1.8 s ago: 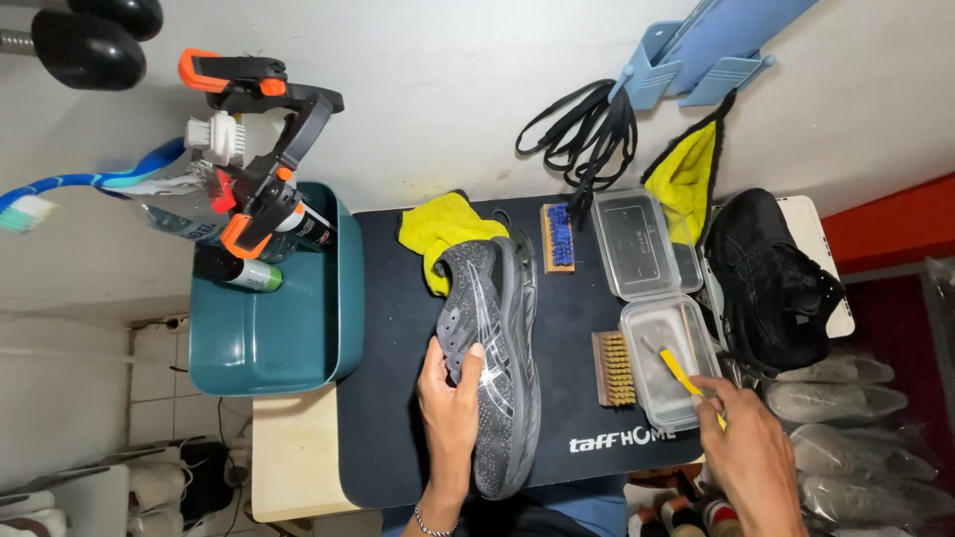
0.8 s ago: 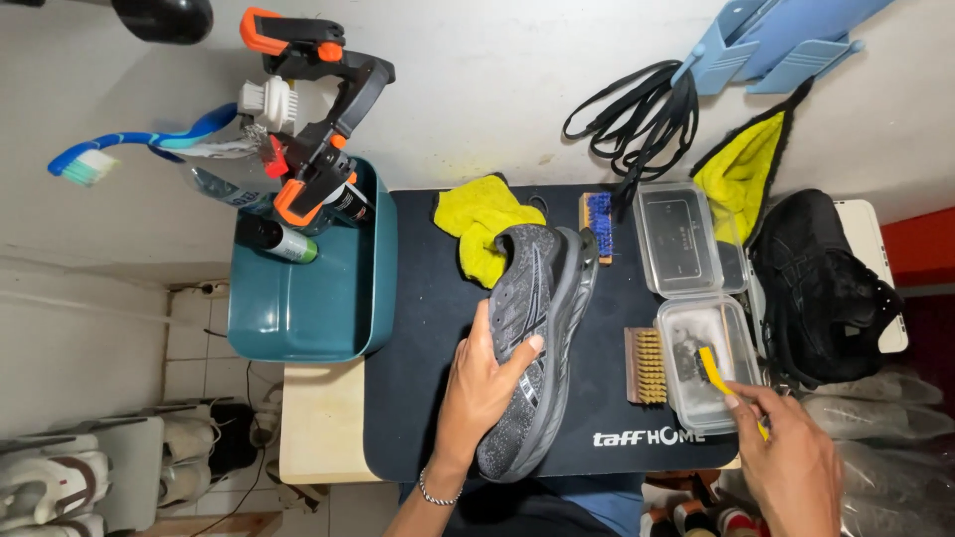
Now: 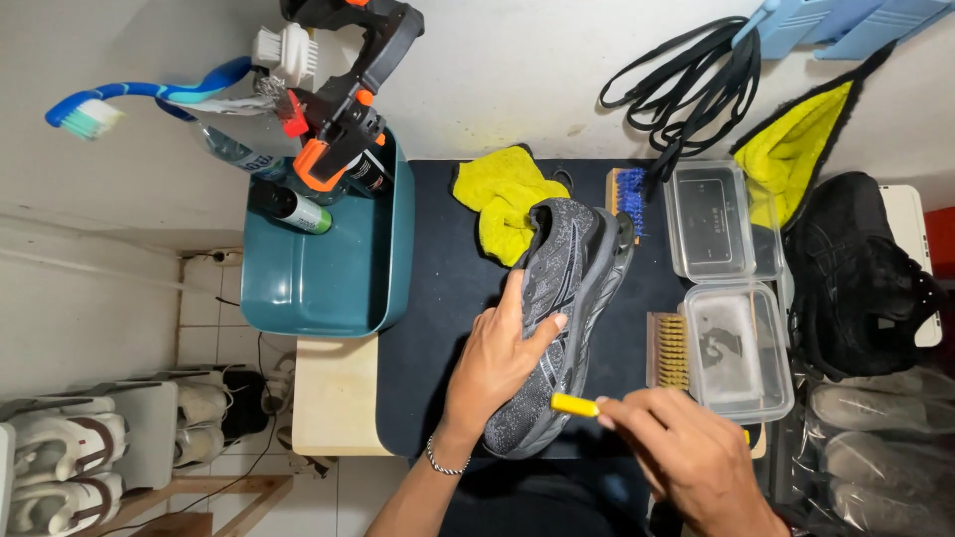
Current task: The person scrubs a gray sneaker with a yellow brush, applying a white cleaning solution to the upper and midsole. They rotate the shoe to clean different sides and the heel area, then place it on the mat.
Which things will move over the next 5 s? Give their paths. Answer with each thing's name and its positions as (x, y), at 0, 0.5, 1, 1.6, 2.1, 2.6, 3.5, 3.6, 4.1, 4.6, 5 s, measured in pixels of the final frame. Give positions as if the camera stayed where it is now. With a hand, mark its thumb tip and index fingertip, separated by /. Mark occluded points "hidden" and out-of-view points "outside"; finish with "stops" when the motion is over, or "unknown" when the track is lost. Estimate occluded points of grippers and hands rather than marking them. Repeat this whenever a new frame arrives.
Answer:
gray sneaker: (563, 313) (570, 313) (567, 319) (563, 329) stops
yellow long-handled brush: (634, 418) (621, 437) (635, 436) (636, 480) (614, 504) (661, 425) (645, 426) (648, 409) (651, 414) (645, 376) (622, 391)
left hand: (560, 318)/(524, 268) (567, 320)/(529, 270) (569, 321)/(548, 291) (563, 324)/(539, 293) (567, 329)/(538, 296) (574, 324)/(553, 280) (578, 315)/(559, 272) (575, 314)/(553, 267) (580, 315)/(564, 273) (590, 317)/(569, 273) (584, 319)/(553, 276)
right hand: (610, 418)/(604, 404) (604, 447)/(585, 433) (615, 438)/(614, 423) (613, 473)/(617, 468) (581, 504)/(590, 505) (625, 431)/(628, 419) (616, 436)/(615, 437) (615, 412)/(610, 409) (620, 424)/(622, 425) (627, 394)/(609, 403) (612, 413)/(597, 421)

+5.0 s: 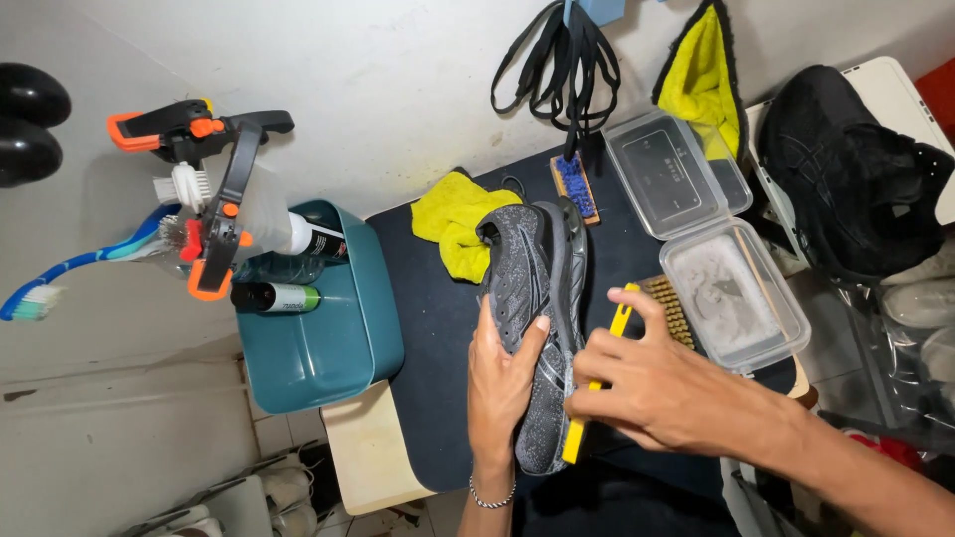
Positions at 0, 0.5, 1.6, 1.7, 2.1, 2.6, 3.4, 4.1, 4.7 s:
yellow long-handled brush: (598, 374) (591, 346) (607, 403) (623, 380) (617, 401) (610, 371) (588, 363) (591, 326) (590, 327)
left hand: (541, 315)/(511, 282) (539, 318)/(517, 282) (537, 321)/(489, 291) (539, 319)/(492, 288) (540, 323)/(499, 288) (538, 324)/(519, 303) (543, 328)/(510, 288) (544, 330)/(510, 292) (543, 323)/(497, 291)
right hand: (596, 398)/(581, 411) (572, 373)/(570, 384) (579, 413)/(567, 429) (575, 404)/(579, 403) (580, 409)/(570, 421) (585, 395)/(573, 398) (572, 387)/(564, 395) (577, 355)/(578, 368) (569, 365)/(573, 365)

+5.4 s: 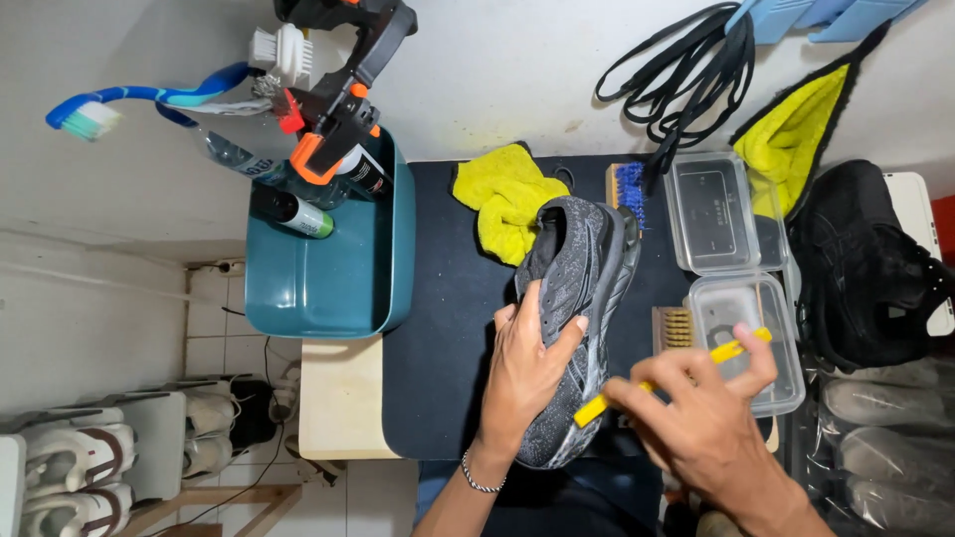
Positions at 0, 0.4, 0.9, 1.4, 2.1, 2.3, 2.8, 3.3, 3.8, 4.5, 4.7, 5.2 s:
yellow long-handled brush: (668, 377) (616, 445) (671, 396) (656, 408) (664, 448) (635, 470) (656, 475) (687, 439) (654, 397) (666, 335) (662, 333) (626, 373)
left hand: (581, 320)/(558, 295) (576, 320)/(535, 278) (579, 322)/(545, 281) (575, 320)/(527, 278) (574, 319)/(542, 284) (571, 319)/(538, 282) (581, 319)/(557, 296) (586, 320)/(553, 290) (586, 328)/(536, 285) (578, 314)/(559, 264) (574, 316)/(562, 265) (568, 318)/(559, 273)
right hand: (628, 389)/(614, 394) (592, 459)/(570, 462) (620, 398)/(621, 405) (611, 420)/(603, 416) (604, 441)/(606, 436) (585, 467)/(579, 460) (605, 474)/(599, 463) (636, 436)/(635, 435) (620, 413)/(619, 412) (622, 349)/(627, 348) (625, 342)/(626, 339) (592, 394)/(586, 402)

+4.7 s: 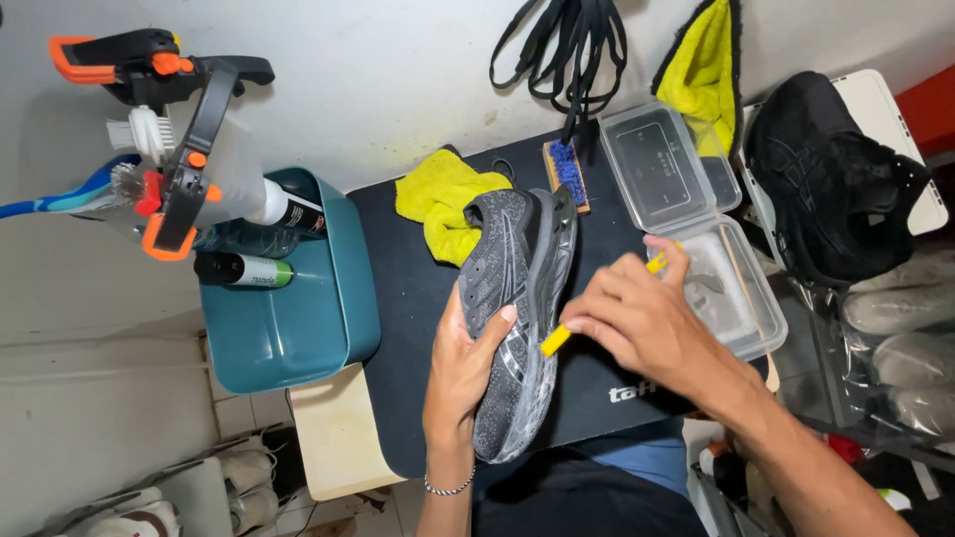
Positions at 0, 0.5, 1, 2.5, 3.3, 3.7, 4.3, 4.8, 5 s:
gray sneaker: (516, 318) (515, 323) (514, 335) stops
yellow long-handled brush: (604, 304) (575, 354) (584, 350) (599, 408) (600, 310) (600, 347) (623, 355) (624, 353) (635, 317)
left hand: (514, 309)/(496, 261) (507, 313)/(496, 268) (502, 318)/(491, 270) (504, 324)/(487, 285) (508, 324)/(492, 286) (503, 328)/(484, 286) (508, 324)/(503, 285) (508, 322)/(490, 279) (505, 322)/(483, 279)
right hand: (569, 322)/(573, 319) (543, 384)/(542, 391) (549, 377)/(540, 372) (548, 423)/(549, 421) (562, 331)/(564, 340) (564, 364)/(568, 369) (579, 365)/(582, 368) (577, 356)/(572, 357) (595, 306)/(589, 301)

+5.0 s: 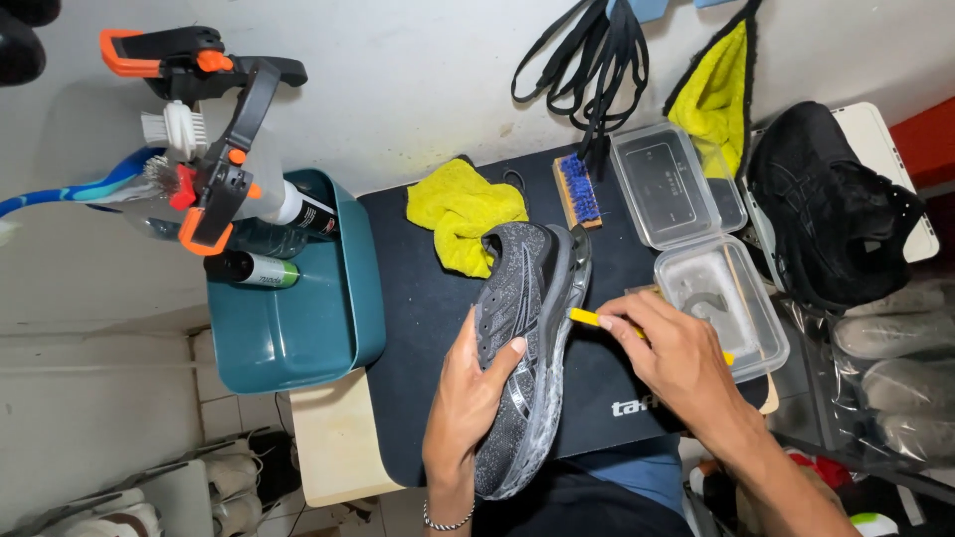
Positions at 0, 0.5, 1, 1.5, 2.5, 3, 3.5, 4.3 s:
yellow long-handled brush: (646, 336) (653, 337) (647, 352) (655, 339) (620, 290) (632, 284) (651, 262) (633, 284)
left hand: (519, 335)/(497, 291) (522, 338)/(509, 290) (523, 337)/(512, 291) (526, 339)/(512, 289) (529, 339)/(515, 294) (533, 339)/(520, 294) (524, 335)/(501, 286) (513, 330)/(490, 285)
right hand: (607, 323)/(600, 317) (607, 326)/(602, 318) (596, 347)/(595, 350) (598, 340)/(604, 337) (613, 311)/(586, 320) (595, 313)/(593, 320) (597, 290)/(600, 285) (589, 308)/(588, 306)

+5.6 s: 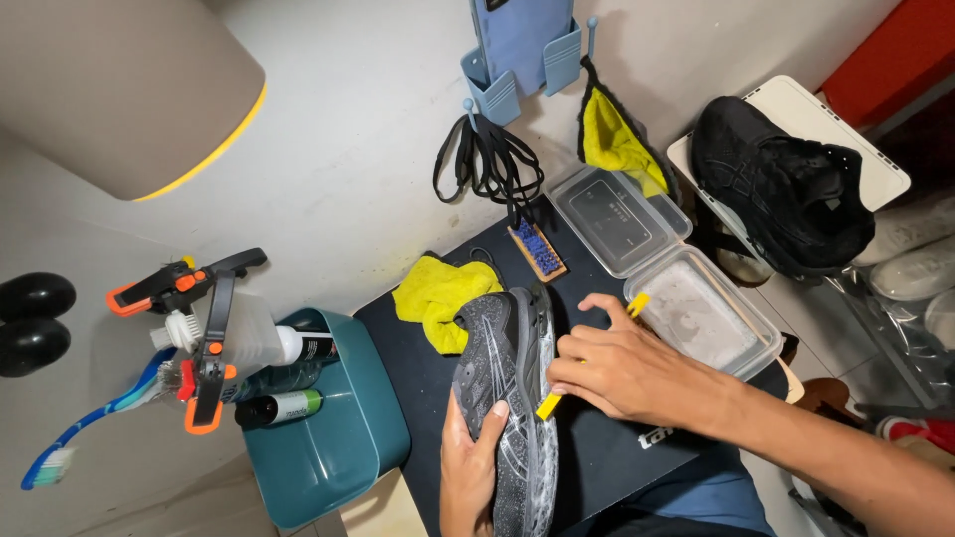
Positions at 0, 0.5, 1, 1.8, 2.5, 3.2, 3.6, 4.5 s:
gray sneaker: (509, 409) (513, 409) (510, 413) (508, 414) (514, 415) (522, 416) (523, 419) (532, 417)
yellow long-handled brush: (591, 357) (617, 333) (623, 296) (608, 358) (617, 416) (589, 431) (589, 456) (641, 378)
left hand: (499, 397)/(476, 360) (504, 398)/(482, 362) (504, 397)/(481, 355) (498, 397)/(474, 360) (501, 396)/(482, 361) (509, 399)/(494, 364) (507, 402)/(494, 369) (514, 409)/(486, 369)
right hand: (552, 385)/(565, 386) (565, 350)/(583, 353) (576, 304)/(580, 313) (563, 368)/(571, 375) (576, 430)/(586, 436) (559, 474)/(568, 478) (557, 491)/(571, 493) (596, 404)/(613, 408)

